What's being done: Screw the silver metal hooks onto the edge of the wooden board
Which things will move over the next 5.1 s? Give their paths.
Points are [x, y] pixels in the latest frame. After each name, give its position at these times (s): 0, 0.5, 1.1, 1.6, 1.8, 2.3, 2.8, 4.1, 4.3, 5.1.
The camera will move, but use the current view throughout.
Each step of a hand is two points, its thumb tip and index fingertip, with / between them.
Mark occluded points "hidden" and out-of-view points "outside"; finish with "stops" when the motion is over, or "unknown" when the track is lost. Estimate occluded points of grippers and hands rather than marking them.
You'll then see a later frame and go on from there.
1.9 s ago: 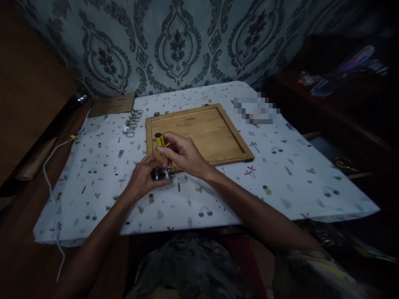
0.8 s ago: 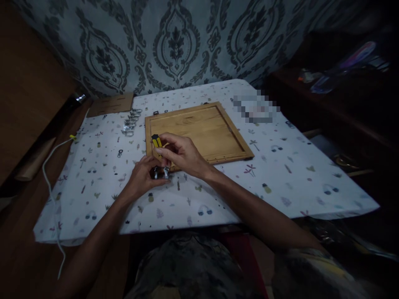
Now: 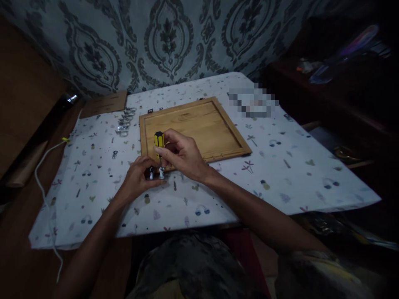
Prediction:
right hand: [150, 148]/[161, 148] [152, 147]/[162, 148] [148, 152]/[162, 149] [151, 152]/[154, 147] [148, 153]/[161, 147] [150, 152]/[159, 144] [149, 155]/[158, 147] [152, 151]/[151, 143] [151, 155]/[155, 147] [149, 153]/[155, 145]

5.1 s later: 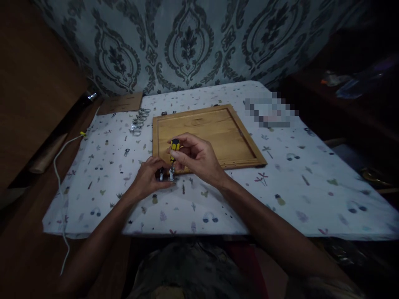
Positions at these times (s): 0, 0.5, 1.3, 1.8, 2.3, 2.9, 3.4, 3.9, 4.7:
right hand: [166, 154]/[170, 147] [171, 146]/[180, 146] [167, 151]/[176, 149] [163, 158]/[178, 152] [163, 160]/[174, 154] [170, 153]/[171, 154] [171, 158]/[168, 155] [179, 149]/[177, 149] [171, 152]/[172, 153]

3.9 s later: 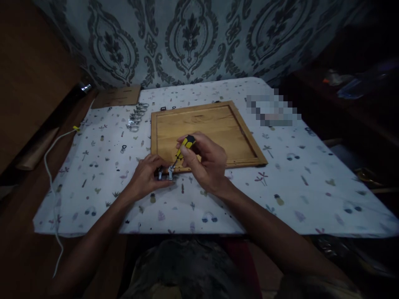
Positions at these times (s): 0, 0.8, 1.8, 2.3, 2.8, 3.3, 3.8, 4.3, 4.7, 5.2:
right hand: [181, 148]/[179, 147] [172, 150]/[173, 151] [163, 158]/[178, 156] [166, 157]/[172, 152] [170, 153]/[170, 150] [182, 142]/[183, 142] [173, 145]/[179, 146] [173, 150]/[168, 143] [170, 153]/[178, 146] [172, 152]/[172, 147]

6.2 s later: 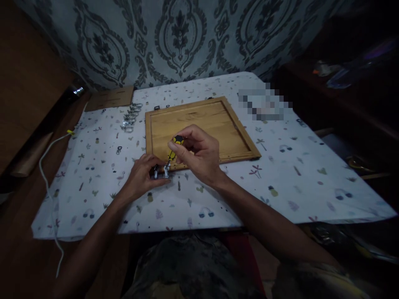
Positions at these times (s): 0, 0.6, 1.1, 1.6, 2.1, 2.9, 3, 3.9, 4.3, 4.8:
yellow and black screwdriver: [175, 148] [172, 152] [159, 152] [159, 158] [163, 158] [165, 149] [162, 151] [157, 149] stops
left hand: [170, 180]/[165, 167] [170, 178]/[165, 167] [169, 178]/[165, 168] [171, 180]/[167, 166] [171, 181]/[167, 168] [160, 150]/[162, 135] [170, 149]/[172, 143] [167, 144]/[167, 143] stops
right hand: [163, 145]/[176, 144] [156, 156]/[173, 150] [151, 152]/[160, 148] [151, 155]/[158, 151] [152, 160]/[159, 157] [156, 157]/[165, 161] [157, 155]/[166, 161] [166, 179]/[167, 182] stops

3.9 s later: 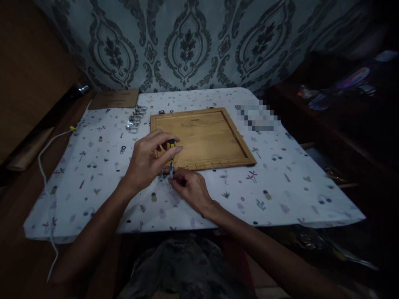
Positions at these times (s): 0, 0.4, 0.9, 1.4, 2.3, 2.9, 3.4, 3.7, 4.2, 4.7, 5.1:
left hand: [181, 146]/[179, 144] [181, 146]/[180, 145] [181, 147]/[181, 145] [180, 148]/[181, 144] [172, 148]/[174, 140] [165, 145]/[166, 136] [165, 145]/[166, 137] [164, 145]/[166, 138] [164, 145]/[167, 137] [165, 145]/[168, 137] [171, 145]/[172, 138]

